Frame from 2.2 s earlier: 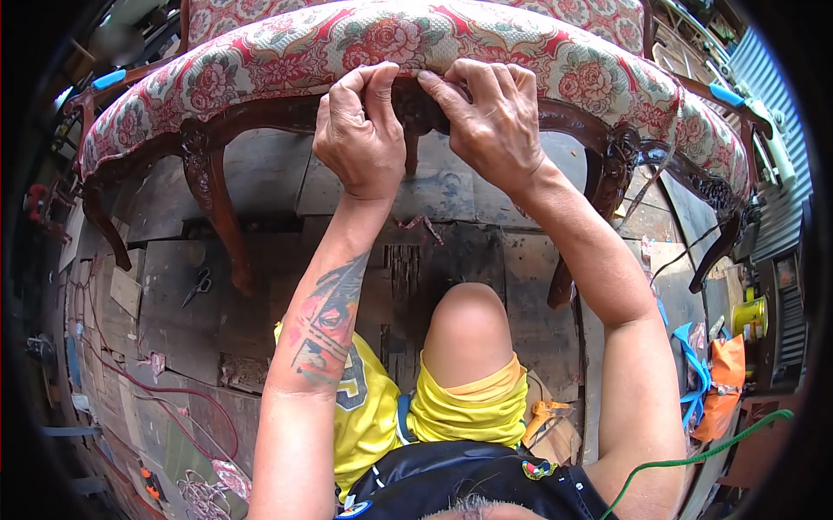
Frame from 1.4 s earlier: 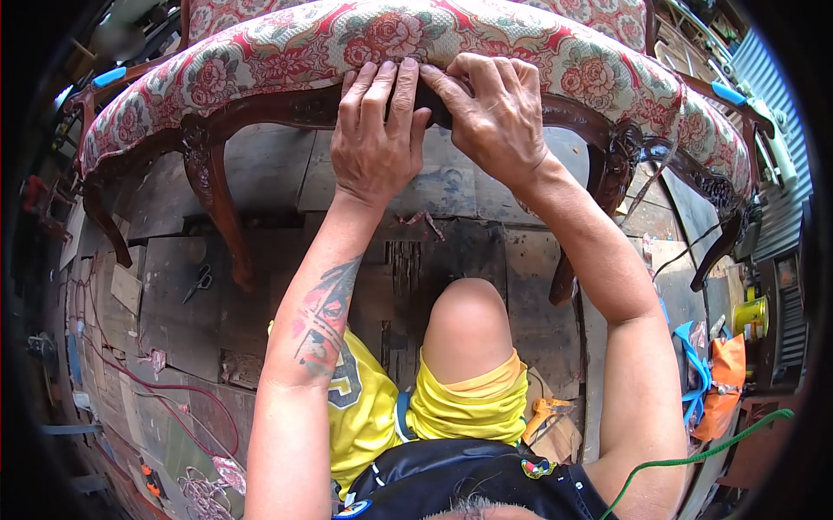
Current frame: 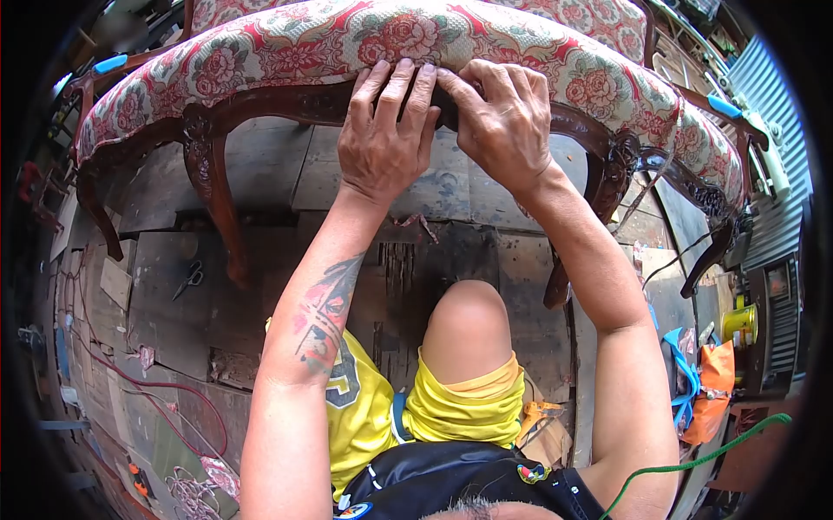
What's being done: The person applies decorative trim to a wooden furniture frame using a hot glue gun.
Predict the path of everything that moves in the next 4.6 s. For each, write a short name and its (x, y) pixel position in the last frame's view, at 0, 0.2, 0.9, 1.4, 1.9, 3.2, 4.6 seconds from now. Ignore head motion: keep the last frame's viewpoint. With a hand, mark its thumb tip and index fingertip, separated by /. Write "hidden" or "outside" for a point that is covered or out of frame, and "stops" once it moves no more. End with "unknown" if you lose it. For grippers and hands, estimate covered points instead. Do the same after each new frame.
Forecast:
floral fabric trim strip: (440, 69) (442, 69) (450, 72) (450, 73) (504, 165) (474, 95) (493, 150)
left hand: (436, 108)/(433, 69) (436, 106)/(434, 69) (443, 107)/(442, 70) (442, 109)/(440, 72) (442, 107)/(439, 70) (417, 104)/(437, 69) (437, 97)/(443, 70)
right hand: (460, 100)/(444, 73) (462, 100)/(450, 75) (470, 70)/(464, 62) (467, 72)/(467, 69) (633, 109)/(604, 111) (460, 119)/(466, 124) (506, 112)/(509, 110)

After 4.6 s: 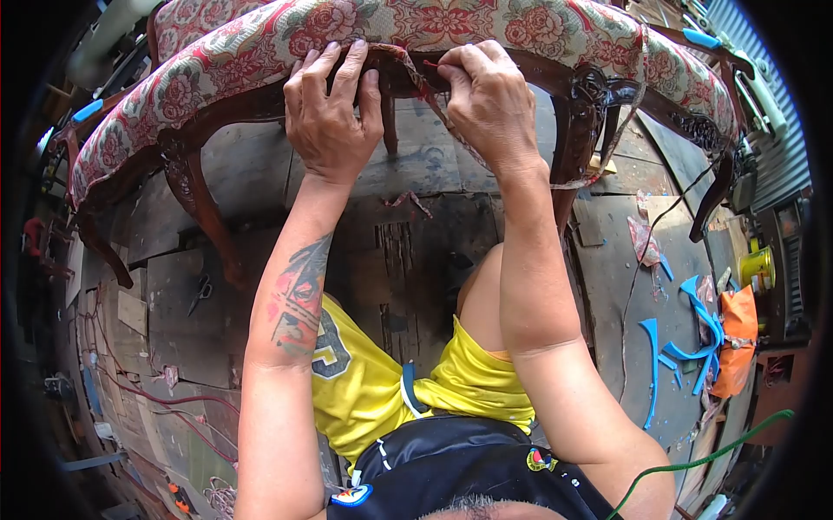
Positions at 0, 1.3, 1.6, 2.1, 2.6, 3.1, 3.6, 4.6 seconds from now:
floral fabric trim strip: (436, 107) (417, 44) (417, 46) (417, 48) (411, 48) stops
left hand: (370, 70)/(367, 43) (368, 72)/(362, 43) (369, 72)/(361, 43) (368, 72)/(363, 43) (368, 73)/(362, 43) (365, 72)/(362, 43) (362, 72)/(352, 58) (379, 71)/(366, 44)
right hand: (440, 67)/(445, 64) (446, 50)/(434, 35) (461, 58)/(436, 47) (469, 67)/(435, 46) (465, 66)/(443, 46) (464, 56)/(439, 43) stops

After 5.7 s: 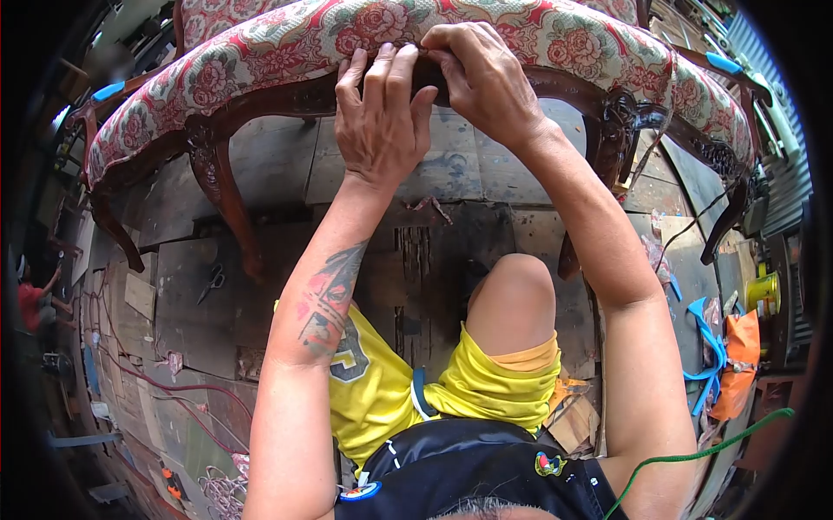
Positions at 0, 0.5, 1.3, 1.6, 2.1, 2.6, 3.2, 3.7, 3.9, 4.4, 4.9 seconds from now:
floral fabric trim strip: (424, 52) (406, 53) (415, 51) stops
left hand: (429, 85)/(416, 52) (407, 67)/(394, 65) (388, 62)/(387, 49) (393, 82)/(410, 56) (400, 83)/(412, 58) (397, 84)/(410, 58) (397, 81)/(410, 56) (400, 84)/(417, 58) (403, 83)/(421, 58) (394, 88)/(412, 58) (404, 85)/(423, 60)
right hand: (442, 55)/(430, 40) (443, 71)/(419, 54) (443, 57)/(441, 48) (441, 55)/(439, 44) (438, 52)/(438, 44) (437, 54)/(438, 43) (436, 53)/(438, 44) (442, 54)/(443, 49) stops

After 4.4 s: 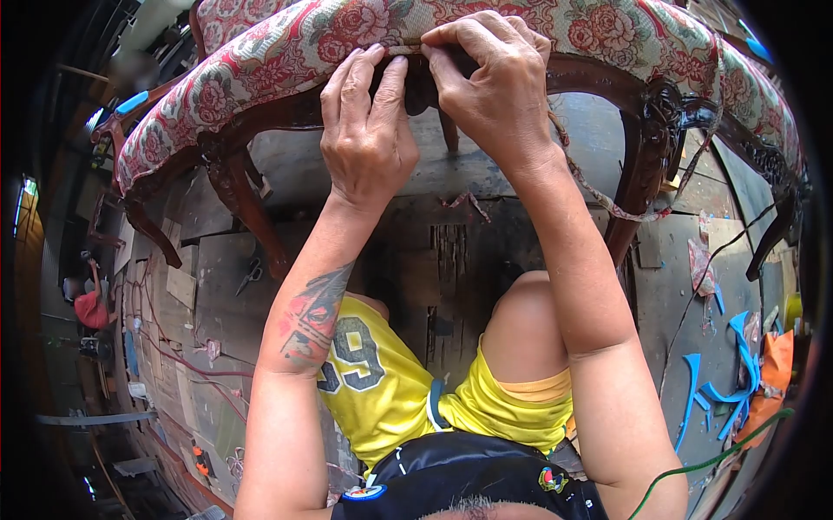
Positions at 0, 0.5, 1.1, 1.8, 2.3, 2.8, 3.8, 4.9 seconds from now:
floral fabric trim strip: (407, 49) (407, 49) (407, 49) (409, 48) (393, 52) (393, 50) (389, 53) (444, 54)
left hand: (390, 94)/(403, 58) (400, 89)/(416, 58) (402, 88)/(405, 58) (406, 93)/(398, 51) (432, 155)/(421, 149) (397, 75)/(375, 75) (372, 75)/(368, 51) (413, 91)/(412, 52)
right hand: (437, 52)/(436, 44) (436, 51)/(436, 45) (431, 47)/(431, 38) (433, 64)/(409, 53) (437, 66)/(409, 54) (433, 59)/(409, 48) (431, 62)/(407, 51) (466, 65)/(475, 46)

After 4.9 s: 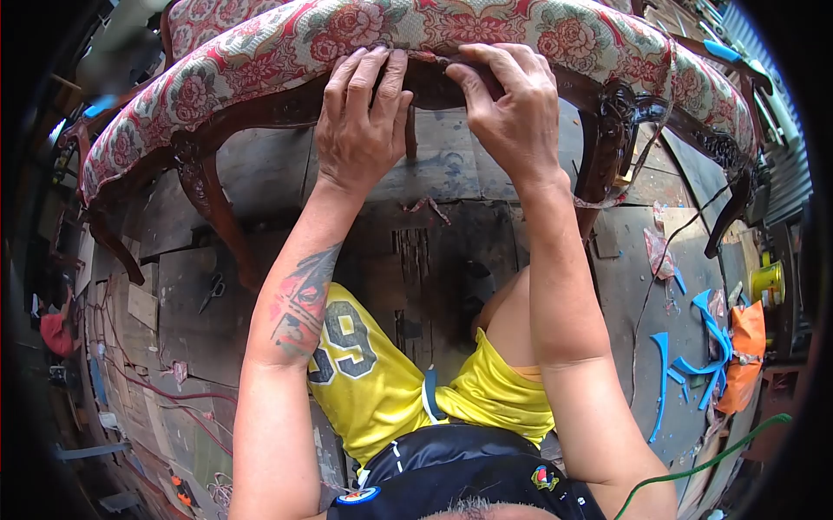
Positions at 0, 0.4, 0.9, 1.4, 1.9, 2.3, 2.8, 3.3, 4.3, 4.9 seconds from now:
floral fabric trim strip: (433, 58) (435, 64) (519, 162) (536, 173) (554, 177) (514, 178) (518, 186) (528, 192) (409, 111) (517, 184)
yellow hot glue gun: hidden hidden hidden hidden hidden hidden hidden hidden (566, 389) (629, 353)
left hand: (401, 91)/(405, 55) (404, 92)/(406, 56) (399, 95)/(394, 65) (391, 91)/(396, 57) (409, 96)/(409, 61) (408, 87)/(411, 60) (406, 83)/(414, 59) (406, 83)/(415, 60) (366, 56)/(354, 48) (404, 79)/(411, 59)
right hand: (452, 69)/(461, 52) (450, 84)/(454, 71) (418, 99)/(419, 75) (433, 112)/(428, 100) (431, 114)/(429, 113) (644, 452)/(586, 448) (641, 459)/(630, 449) (663, 463)/(635, 466) (555, 406)/(574, 405) (613, 351)/(609, 349)

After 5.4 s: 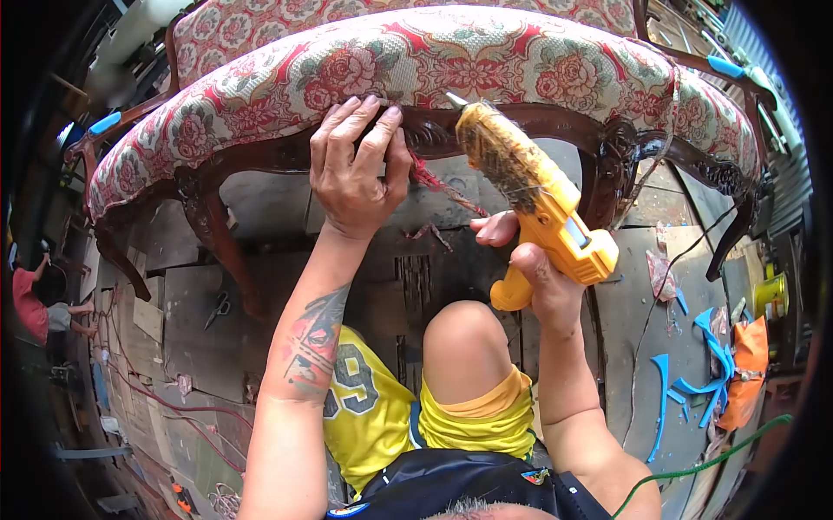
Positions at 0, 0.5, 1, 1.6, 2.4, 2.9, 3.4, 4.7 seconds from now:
floral fabric trim strip: (466, 203) (448, 192) (445, 189) (444, 188) (443, 187) (443, 186) (445, 190) (450, 193)
yellow hot glue gun: (536, 198) (499, 177) (493, 178) (486, 179) (484, 180) (487, 179) (489, 177) (501, 178)
right hand: (507, 254)/(503, 216) (494, 204)/(477, 178) unknown

